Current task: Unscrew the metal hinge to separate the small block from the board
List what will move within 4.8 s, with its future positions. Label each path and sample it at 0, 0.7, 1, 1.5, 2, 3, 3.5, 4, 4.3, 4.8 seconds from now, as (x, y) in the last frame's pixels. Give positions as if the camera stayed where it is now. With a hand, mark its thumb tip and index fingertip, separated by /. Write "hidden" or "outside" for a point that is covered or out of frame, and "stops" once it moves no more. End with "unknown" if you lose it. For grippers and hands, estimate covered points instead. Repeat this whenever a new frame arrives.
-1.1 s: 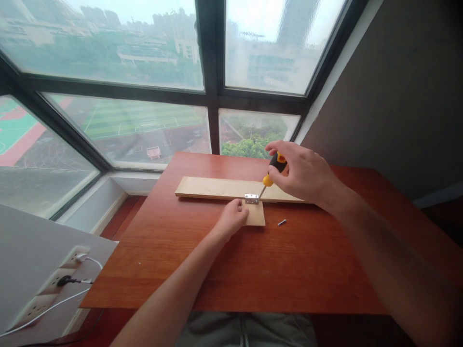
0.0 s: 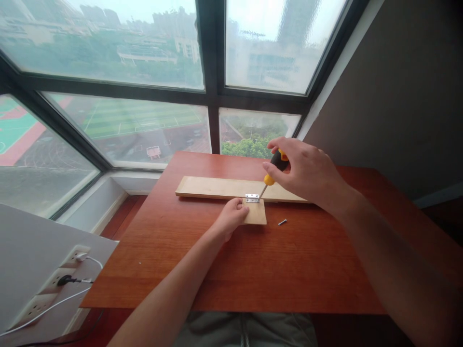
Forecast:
yellow and black screwdriver: (272, 174) (272, 175) (272, 175) (273, 176) (276, 176) (283, 177) (284, 175) (280, 172) stops
right hand: (271, 164)/(268, 150) (272, 164)/(268, 153) (268, 164)/(270, 153) (272, 164)/(271, 155) (280, 167)/(276, 157) (289, 167)/(286, 156) (290, 166)/(286, 152) (285, 166)/(276, 147) (282, 161)/(276, 149) (280, 162)/(273, 145)

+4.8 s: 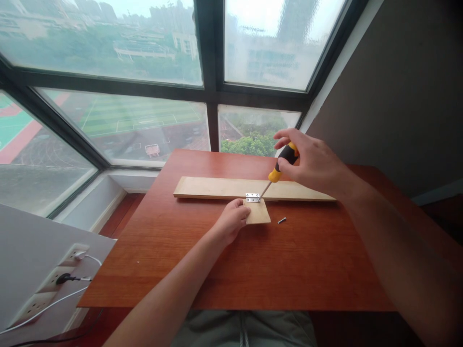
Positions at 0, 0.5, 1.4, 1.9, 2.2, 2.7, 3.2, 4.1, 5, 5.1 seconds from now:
right hand: (280, 160)/(273, 142) (282, 161)/(276, 143) (281, 160)/(278, 147) (280, 154)/(281, 149) (284, 158)/(279, 145) (280, 154)/(281, 144) (283, 153)/(281, 144) (288, 157)/(280, 142) (291, 160)/(281, 140) (290, 162)/(278, 140)

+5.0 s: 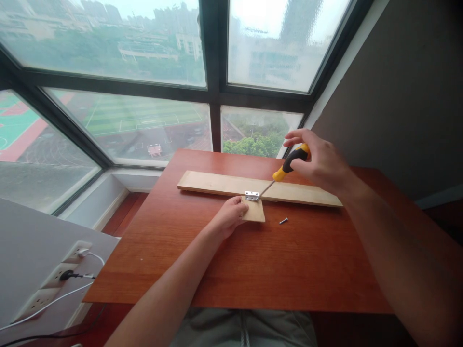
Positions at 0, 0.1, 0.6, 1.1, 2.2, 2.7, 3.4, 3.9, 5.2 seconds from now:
yellow and black screwdriver: (283, 171) (282, 169) (282, 169) (281, 169) hidden hidden hidden hidden (263, 189)
right hand: (294, 161)/(284, 141) (293, 162)/(281, 141) (290, 161)/(283, 139) (284, 160)/(284, 139) (256, 192)/(265, 199) (262, 196)/(261, 201) (261, 197)/(256, 199) (261, 198)/(256, 200) (259, 194)/(259, 196)

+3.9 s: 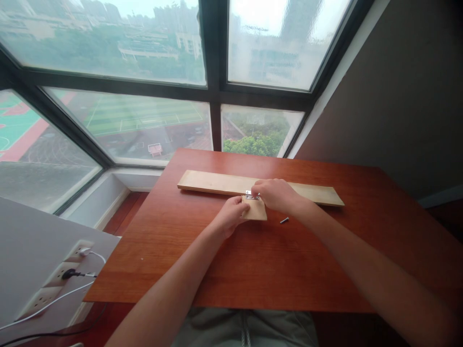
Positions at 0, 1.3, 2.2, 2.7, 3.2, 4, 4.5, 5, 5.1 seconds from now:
yellow and black screwdriver: hidden (264, 188) (291, 208) (305, 219) (322, 232) (307, 197) (299, 175) (286, 168) (284, 167)
small wooden block: (255, 209) (255, 210) (253, 214) (252, 214) (256, 219) (265, 222) (256, 221) stops
silver screw: hidden hidden (279, 212) (281, 216) (280, 221) stops
left hand: (254, 210)/(254, 203) (254, 210)/(256, 203) (253, 211)/(252, 205) (247, 209)/(244, 210) (249, 212)/(239, 213) (259, 215)/(251, 214) (242, 193)/(236, 187) (246, 197)/(243, 182) (248, 198)/(244, 184)
right hand: (261, 197)/(256, 199) (260, 193)/(260, 196) (287, 211)/(283, 214) (289, 215)/(288, 219) (294, 202)/(286, 195) (313, 164)/(313, 154) (315, 149)/(311, 152) (298, 143)/(297, 151) (294, 143)/(294, 152)

